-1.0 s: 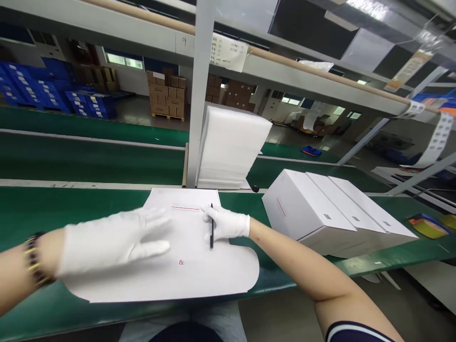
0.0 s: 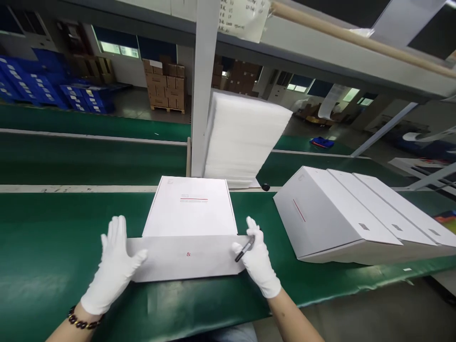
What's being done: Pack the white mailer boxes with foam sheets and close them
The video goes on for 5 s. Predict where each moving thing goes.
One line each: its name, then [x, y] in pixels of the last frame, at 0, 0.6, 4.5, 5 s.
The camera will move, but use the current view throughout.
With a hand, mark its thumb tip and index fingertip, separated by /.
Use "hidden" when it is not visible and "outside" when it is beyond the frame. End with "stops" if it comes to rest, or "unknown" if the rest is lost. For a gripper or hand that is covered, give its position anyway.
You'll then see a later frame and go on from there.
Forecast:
white mailer box: [190, 228] [191, 214] [293, 214] [342, 212]
black marker pen: [244, 249] [235, 252] [240, 227] [297, 229]
white mailer box: [324, 217] [324, 217] [324, 217] [392, 215]
left hand: [151, 237]/[125, 213] [159, 242]/[158, 226] unknown
right hand: [231, 239]/[243, 233] [226, 243]/[228, 234] [237, 221]/[240, 215] [297, 223]/[294, 222]

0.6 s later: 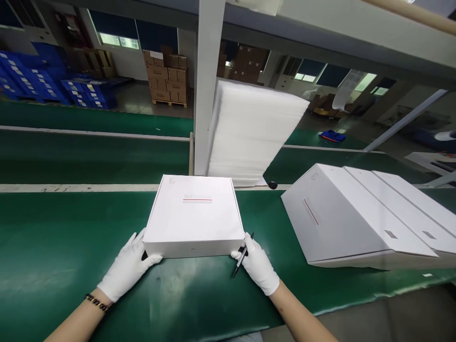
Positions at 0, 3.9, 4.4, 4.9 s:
white mailer box: [194, 217] [305, 217] [363, 215] [417, 226]
black marker pen: [242, 256] [247, 229] [308, 231] [314, 201]
white mailer box: [335, 219] [335, 219] [421, 219] outside
right hand: [232, 246]/[234, 237] [243, 223]/[246, 216] [307, 224]/[304, 223] [313, 185]/[310, 182]

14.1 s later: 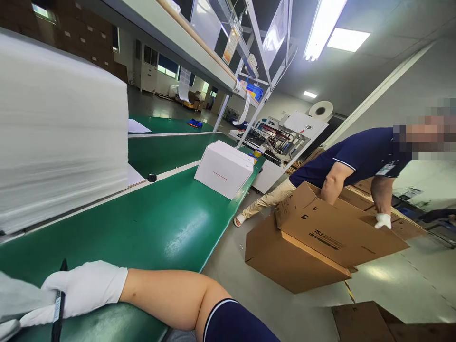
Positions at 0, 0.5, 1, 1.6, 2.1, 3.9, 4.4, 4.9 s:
black marker pen: [59, 302] [85, 288] [69, 307] outside [87, 316] [105, 242] [87, 277] outside
white foam sheet: [20, 296] outside outside outside outside hidden hidden hidden
right hand: [22, 341]/[48, 304] [35, 293]/[45, 288] [4, 323]/[22, 307] outside outside [51, 253]/[84, 254] [70, 312]/[59, 286] outside

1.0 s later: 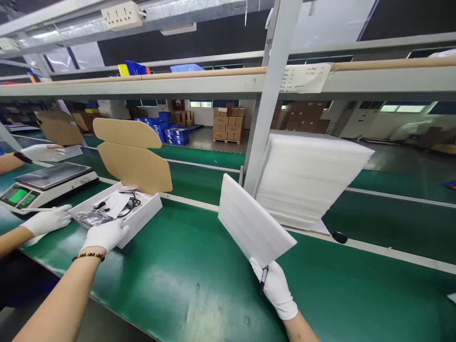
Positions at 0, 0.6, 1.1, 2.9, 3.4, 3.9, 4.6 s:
black marker pen: [263, 279] [288, 330] [277, 299] [317, 266] [281, 273] [264, 313] [252, 259]
white foam sheet: [251, 222] [236, 243] [231, 263] hidden hidden hidden hidden
white mailer box: [118, 211] [189, 262] [227, 290] [222, 283] [222, 276] [226, 286] [232, 235]
left hand: [128, 222]/[122, 226] [209, 304]/[218, 294] [222, 279]/[219, 247] unknown
right hand: [250, 256]/[248, 254] [278, 300]/[272, 299] [263, 313]/[250, 262] [293, 245]/[297, 259] [267, 283]/[270, 263] [245, 328]/[250, 281] [241, 273]/[245, 250]

